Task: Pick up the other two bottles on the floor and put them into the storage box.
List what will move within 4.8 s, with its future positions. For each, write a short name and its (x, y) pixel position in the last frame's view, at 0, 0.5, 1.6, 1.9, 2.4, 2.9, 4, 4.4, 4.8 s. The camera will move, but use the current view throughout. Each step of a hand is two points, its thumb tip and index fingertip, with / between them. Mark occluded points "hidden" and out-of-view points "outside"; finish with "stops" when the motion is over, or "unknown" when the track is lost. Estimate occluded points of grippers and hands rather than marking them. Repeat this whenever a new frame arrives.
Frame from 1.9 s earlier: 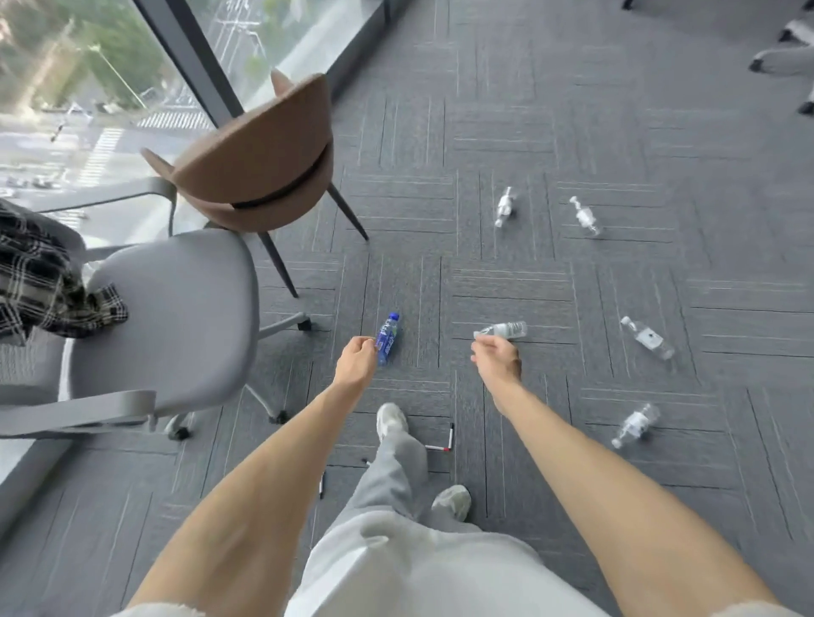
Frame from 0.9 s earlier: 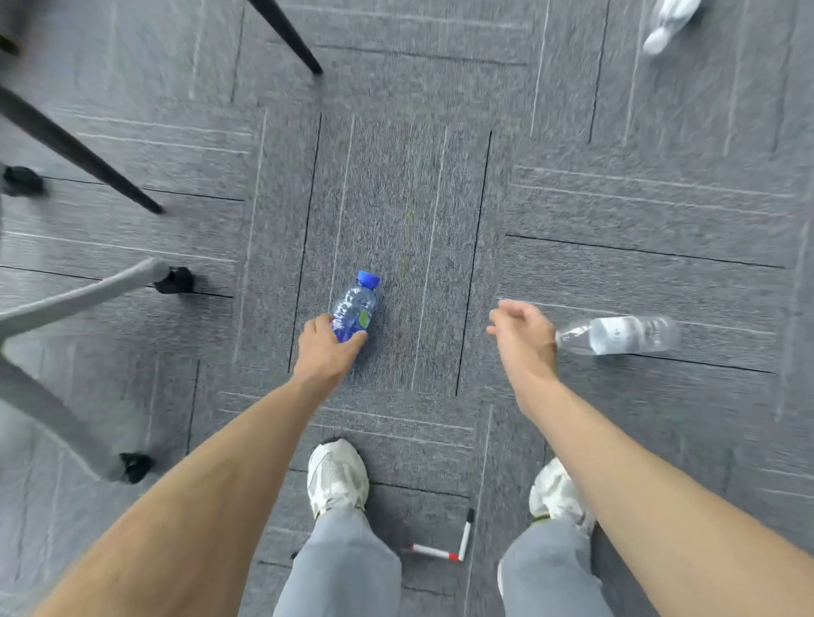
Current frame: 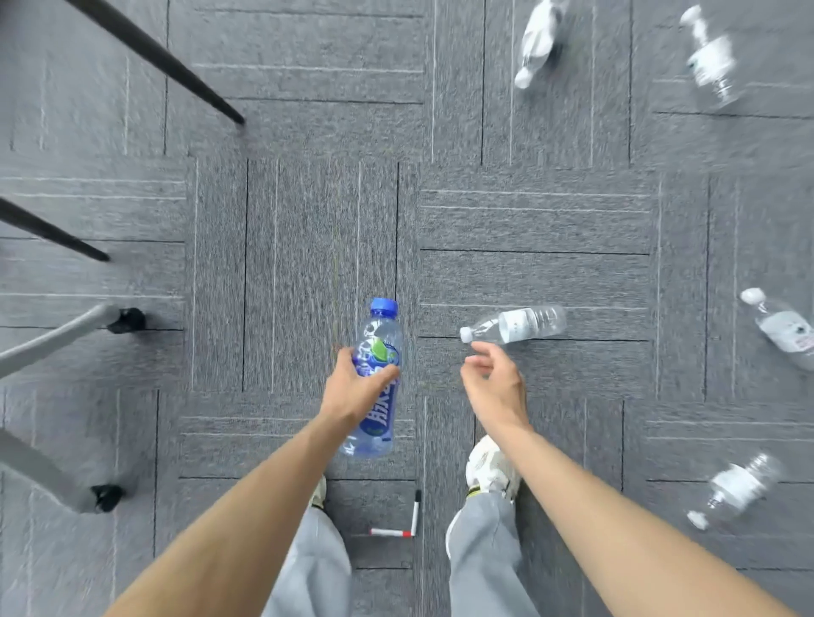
blue-label bottle with blue cap: (375, 378) (395, 349) (364, 397) (100, 561) outside hidden outside outside outside
clear bottle with white label: (515, 326) (515, 326) outside hidden hidden hidden hidden hidden hidden
left hand: (397, 371)/(369, 360) (419, 341)/(393, 330) (537, 499)/(386, 457) unknown
right hand: (467, 368)/(468, 346) (518, 341)/(498, 294) (811, 490)/(772, 413) unknown

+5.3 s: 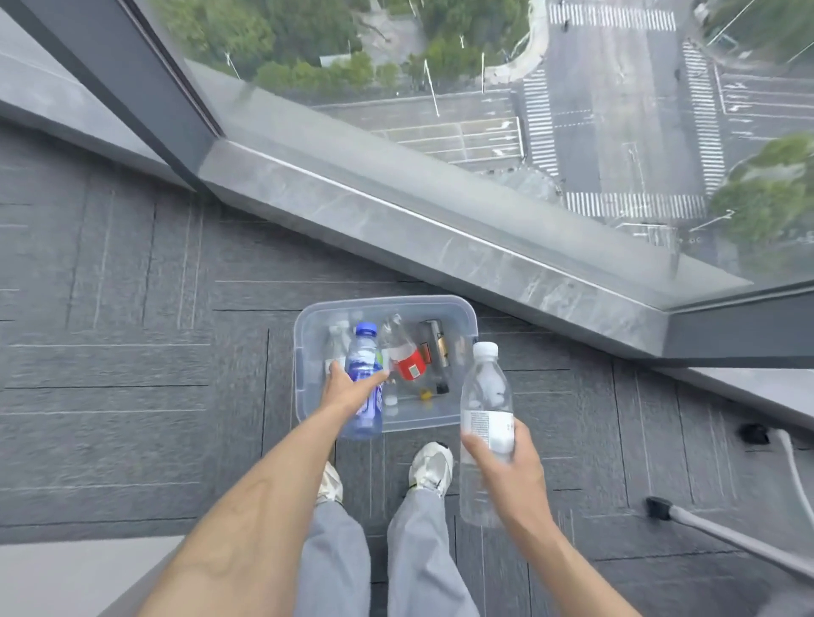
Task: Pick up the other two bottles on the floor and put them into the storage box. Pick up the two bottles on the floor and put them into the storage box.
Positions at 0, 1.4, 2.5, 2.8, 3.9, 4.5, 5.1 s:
clear bottle with white label: (486, 434) (442, 380) (428, 427) (428, 427) hidden hidden hidden
left hand: (388, 371)/(347, 364) (346, 373)/(354, 375) (417, 385)/(443, 403) outside unknown
right hand: (465, 435)/(486, 418) (419, 380)/(456, 363) (639, 485)/(618, 443) outside unknown

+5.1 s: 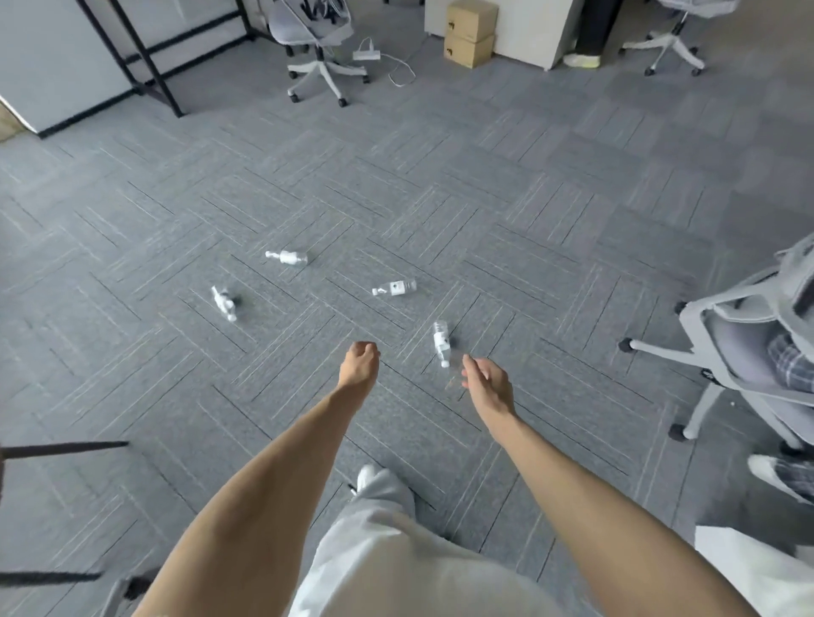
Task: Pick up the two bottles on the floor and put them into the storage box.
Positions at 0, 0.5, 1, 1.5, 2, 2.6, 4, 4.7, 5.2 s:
clear bottle with white and red label: (441, 343) (441, 343) (441, 343) (441, 343) (445, 338) (463, 282) (440, 276) (506, 213) (602, 192)
clear bottle with white and red label: (396, 289) (396, 289) (396, 289) (396, 289) (396, 289) (396, 289) (408, 283) (466, 204) (548, 172)
left hand: (373, 347)/(379, 349) (382, 270)/(386, 276) (417, 268)/(417, 276) (411, 314)/(411, 319) (406, 318)/(409, 323) (424, 279)/(428, 282) (417, 278)/(411, 275) (487, 188)/(466, 195) (580, 152)/(554, 167)
right hand: (465, 356)/(461, 369) (457, 264)/(455, 272) (459, 272)/(463, 277) (436, 317)/(453, 320) (433, 331)/(445, 338) (453, 277)/(462, 278) (430, 270)/(439, 272) (493, 194)/(508, 211) (594, 169)/(607, 188)

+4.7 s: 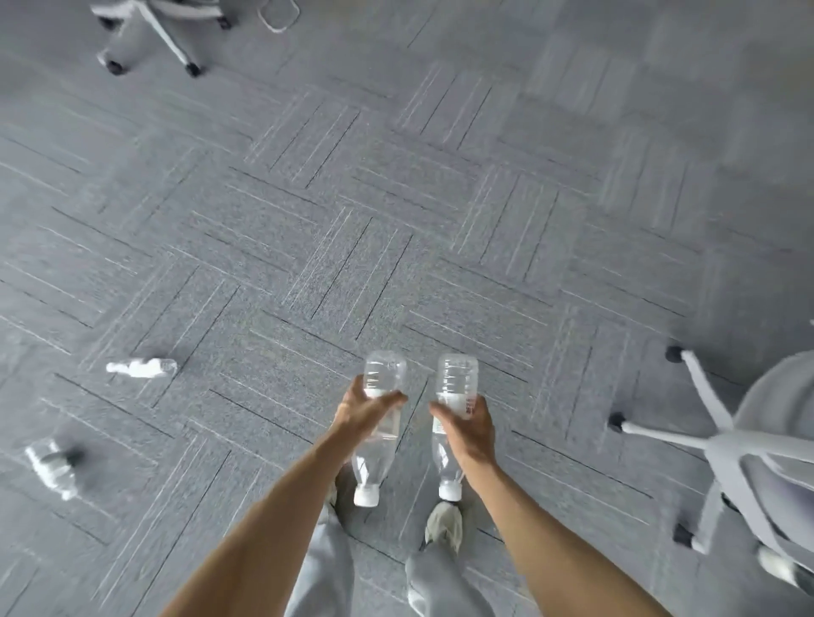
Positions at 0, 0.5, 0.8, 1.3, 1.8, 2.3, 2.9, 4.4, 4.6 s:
clear bottle with white and red label: (454, 422) (660, 533) outside outside hidden hidden hidden outside outside
clear bottle with white and red label: (378, 425) (542, 459) outside outside hidden hidden hidden hidden hidden
left hand: (413, 395)/(378, 381) (620, 444)/(544, 393) outside unknown
right hand: (427, 396)/(456, 396) (660, 509)/(680, 517) outside unknown

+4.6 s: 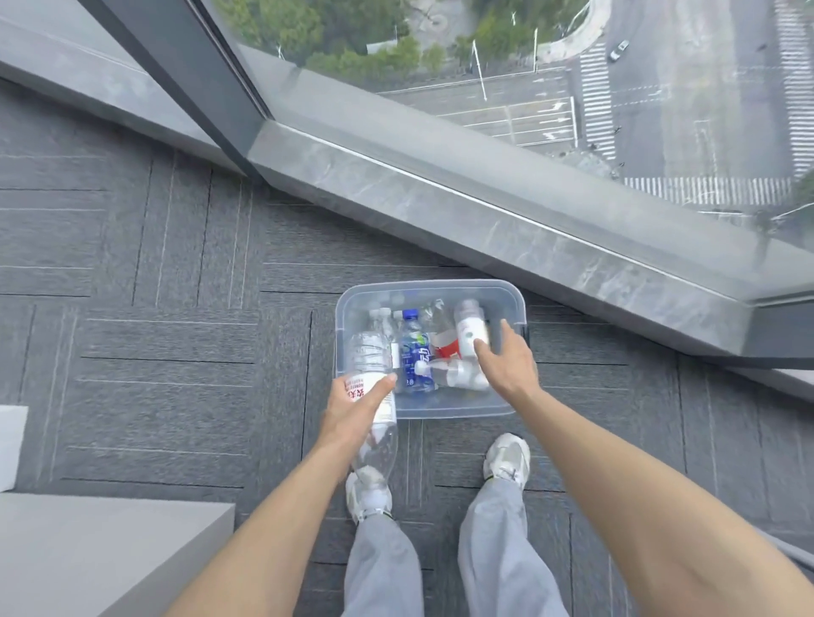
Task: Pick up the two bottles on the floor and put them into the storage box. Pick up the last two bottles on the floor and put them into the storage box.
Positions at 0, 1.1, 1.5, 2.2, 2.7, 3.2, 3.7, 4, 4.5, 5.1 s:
clear bottle with white and red label: (371, 410) (402, 348) (399, 354) hidden hidden hidden hidden hidden hidden hidden
left hand: (395, 374)/(363, 374) (417, 336)/(367, 323) (412, 384)/(416, 385) (664, 473)/(667, 460) unknown
right hand: (479, 339)/(506, 321) (479, 393)/(480, 382) (506, 417)/(494, 404) unknown

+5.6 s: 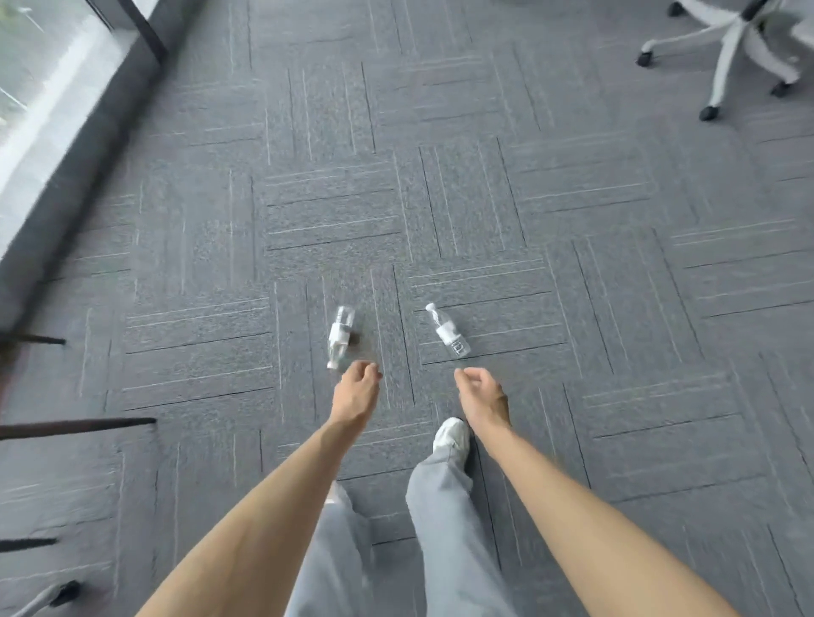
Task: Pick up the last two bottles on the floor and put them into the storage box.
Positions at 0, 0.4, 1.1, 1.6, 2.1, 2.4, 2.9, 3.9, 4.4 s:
clear bottle with green-logo white label: (448, 331) (448, 331) (442, 335) (425, 357) (408, 351) (401, 344) (396, 312) (245, 515) outside
clear bottle with white label: (340, 336) (340, 336) (340, 336) (340, 336) (340, 336) (342, 336) (342, 334) outside outside
left hand: (377, 364)/(384, 370) (395, 338)/(402, 339) (390, 356)/(395, 357) (382, 355)/(387, 359) (357, 330)/(342, 322) (354, 342)/(333, 329) (357, 334)/(337, 330) outside outside
right hand: (459, 368)/(461, 371) (444, 332)/(457, 331) (432, 343)/(452, 334) (408, 357)/(429, 360) (394, 352)/(416, 352) (386, 348)/(406, 346) (376, 315)/(408, 313) (224, 564)/(257, 494) outside

